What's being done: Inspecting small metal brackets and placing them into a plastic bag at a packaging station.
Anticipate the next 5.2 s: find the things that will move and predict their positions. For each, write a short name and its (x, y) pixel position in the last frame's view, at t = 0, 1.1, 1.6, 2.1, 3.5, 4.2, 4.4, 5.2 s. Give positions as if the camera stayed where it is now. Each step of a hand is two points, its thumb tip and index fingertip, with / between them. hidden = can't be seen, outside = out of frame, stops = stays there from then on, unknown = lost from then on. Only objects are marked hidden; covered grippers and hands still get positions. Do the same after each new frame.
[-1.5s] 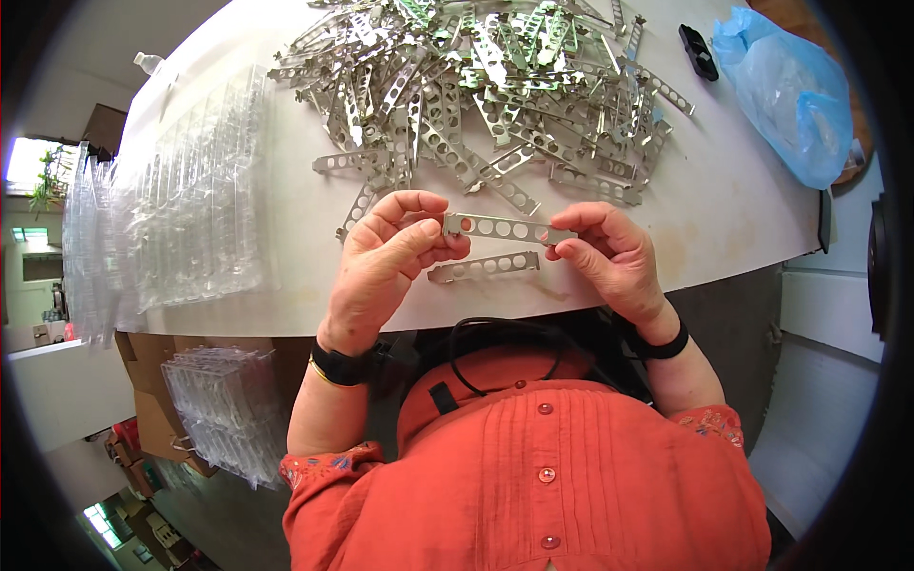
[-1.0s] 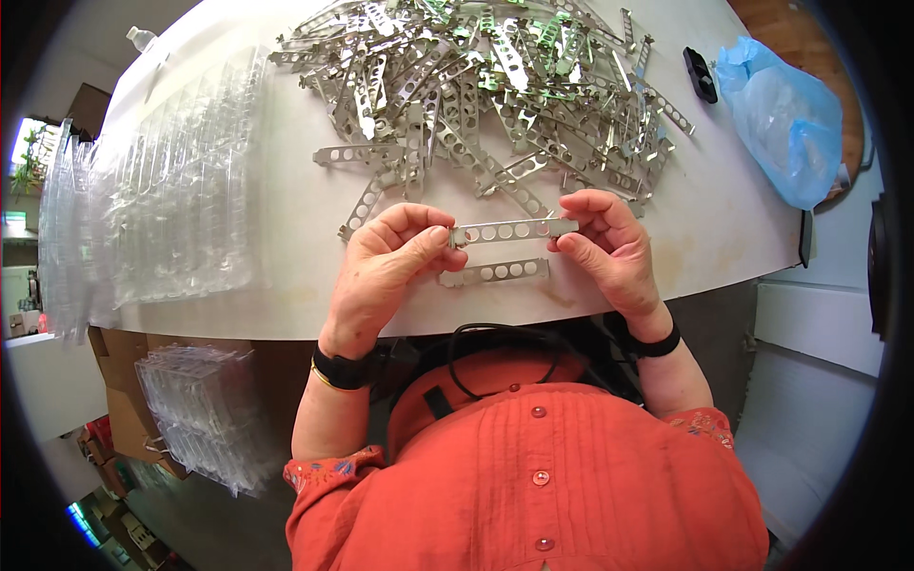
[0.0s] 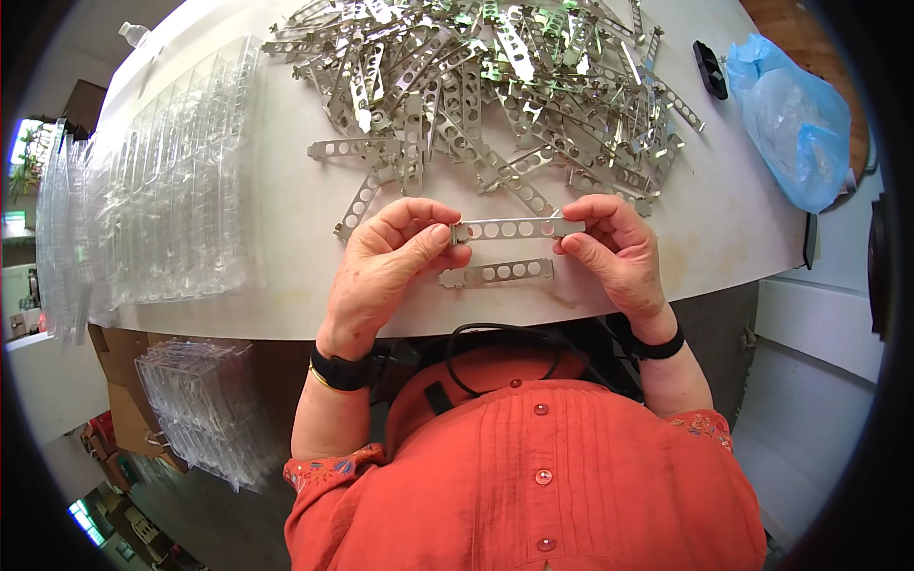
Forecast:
perforated metal bracket: (517, 228) (518, 232) (518, 231) (518, 231) (498, 187) (582, 224) (588, 223) (588, 206)
left hand: (443, 230)/(450, 214) (447, 218)/(455, 232) (447, 219)/(455, 232) (446, 220)/(456, 233) (437, 276)/(420, 246) (522, 281)/(532, 267) (532, 285)/(543, 274) (501, 283)/(512, 257)
right hand: (572, 241)/(571, 209) (580, 239)/(573, 210) (582, 240)/(578, 216) (582, 239)/(579, 216) (590, 238)/(573, 215) (593, 242)/(573, 222) (596, 236)/(579, 223) (603, 215)/(588, 221)

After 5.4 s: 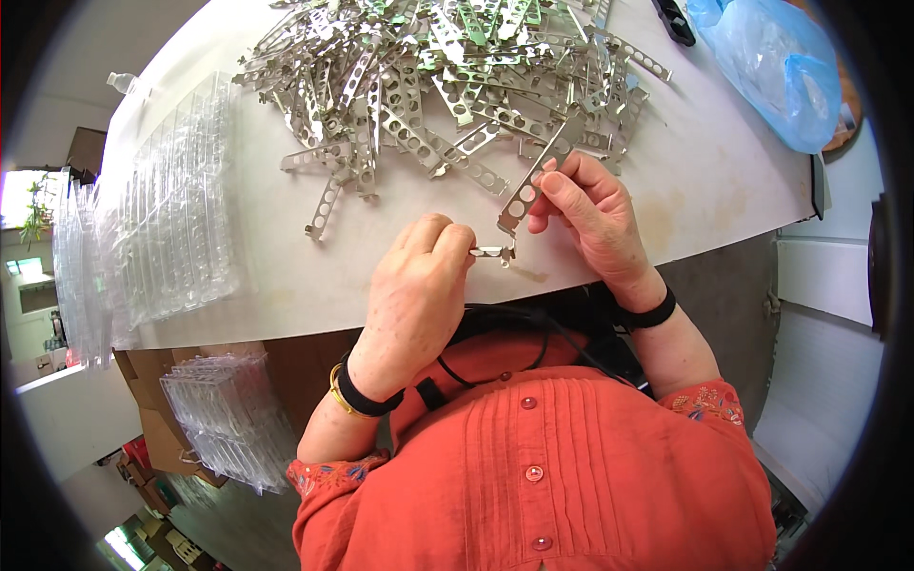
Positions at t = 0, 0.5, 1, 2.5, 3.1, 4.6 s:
perforated metal bracket: (537, 177) (546, 176) (545, 175) (511, 201) (507, 220) (504, 219)
perforated metal bracket: (471, 251) (446, 241) (449, 238) (438, 223) (464, 229) (470, 225)
left hand: (460, 261)/(469, 242) (433, 254)/(446, 245) (417, 246)/(407, 235) (429, 188)/(439, 211) (466, 224)/(468, 213) (450, 202)/(466, 210)
right hand: (554, 177)/(544, 189) (562, 174)/(551, 183) (559, 176)/(551, 186) (523, 199)/(521, 216) (516, 225)/(515, 235) (510, 211)/(508, 226)

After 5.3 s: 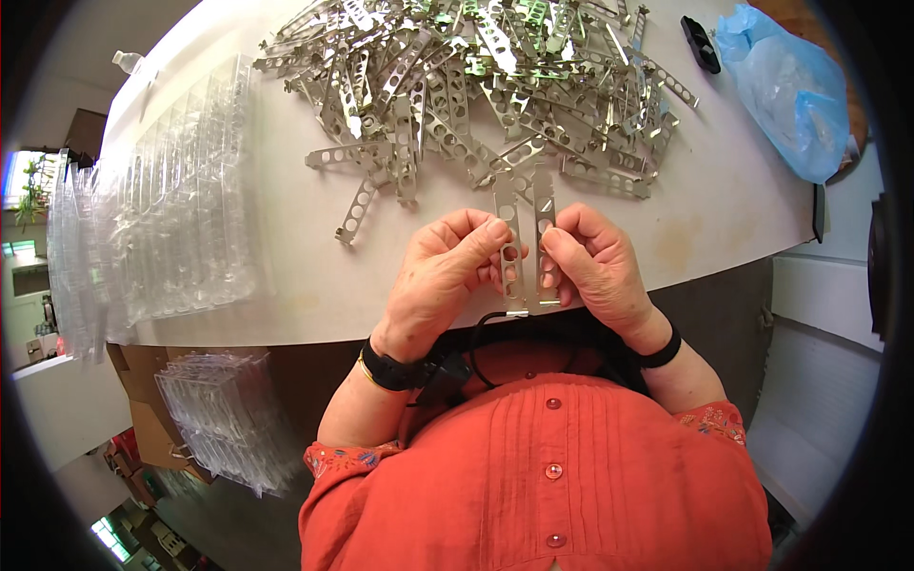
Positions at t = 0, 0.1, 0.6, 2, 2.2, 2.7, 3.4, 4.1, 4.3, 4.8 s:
perforated metal bracket: (546, 240) (550, 238) (553, 237) (533, 255) (535, 253) (532, 253) (531, 253) (531, 253) (531, 252) (538, 249)
left hand: (495, 221)/(506, 232) (494, 224)/(506, 232) (478, 231)/(497, 237) (488, 226)/(500, 237) (489, 225)/(501, 236) (492, 231)/(500, 238) (491, 230)/(502, 239) (491, 230)/(500, 240) (491, 229)/(501, 237) (483, 236)/(503, 232)
right hand: (551, 233)/(549, 246) (554, 233)/(553, 246) (557, 234)/(556, 245) (539, 250)/(536, 260) (538, 248)/(536, 259) (536, 249)/(533, 257) (535, 250)/(532, 258) (535, 250)/(532, 258) (535, 250)/(532, 259) (541, 247)/(542, 257)

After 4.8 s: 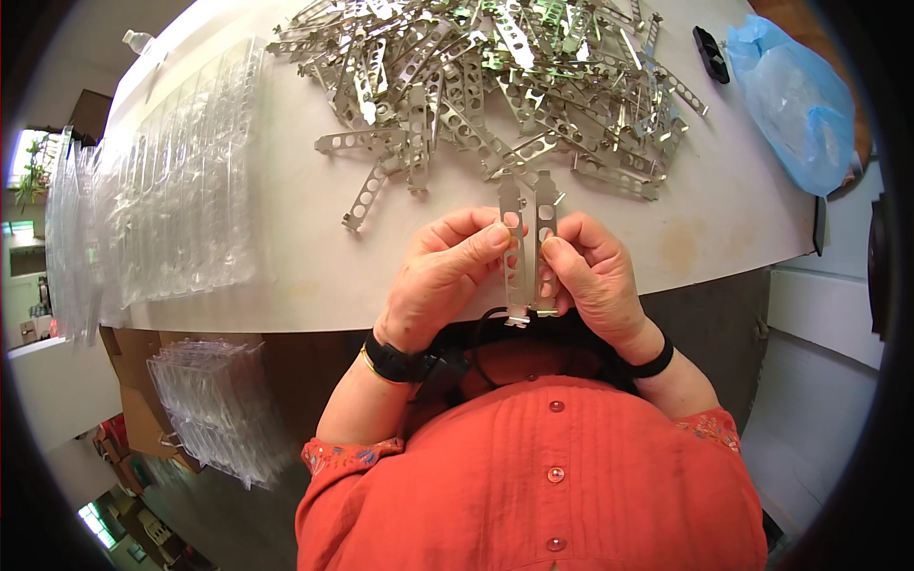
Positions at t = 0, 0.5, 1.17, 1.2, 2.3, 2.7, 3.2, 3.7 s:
perforated metal bracket: (547, 244) (535, 264) (529, 264) (528, 264) (522, 261) (525, 263) (531, 283) (532, 285)
perforated metal bracket: (513, 248) (517, 259) (520, 253) (520, 253) (510, 254) (513, 259) (538, 280) (565, 275)
left hand: (495, 227)/(514, 224) (494, 239)/(513, 235) (503, 233)/(520, 226) (502, 233)/(519, 228) (488, 232)/(511, 217) (495, 237)/(515, 227) (524, 262)/(532, 266) (517, 263)/(527, 259)
right hand: (550, 242)/(550, 252) (536, 261)/(537, 267) (537, 275)/(529, 254) (534, 277)/(524, 255) (534, 280)/(529, 264) (534, 279)/(539, 264) (542, 287)/(551, 285) (576, 274)/(573, 275)

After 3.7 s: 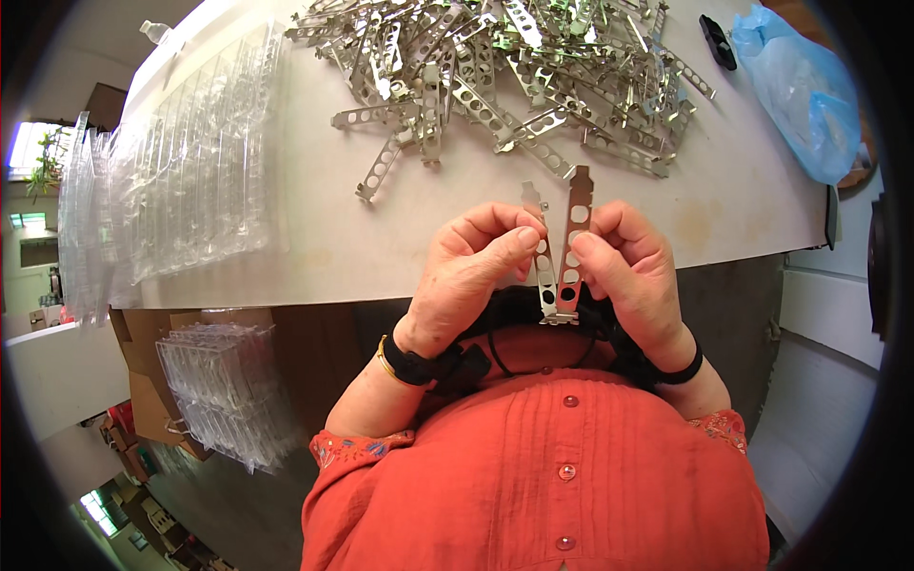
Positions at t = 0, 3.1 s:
perforated metal bracket: (543, 254) (536, 220)
perforated metal bracket: (576, 243) (558, 222)
left hand: (527, 230)/(537, 228) (526, 196)/(524, 178)
right hand: (586, 241)/(583, 243) (564, 214)/(567, 220)

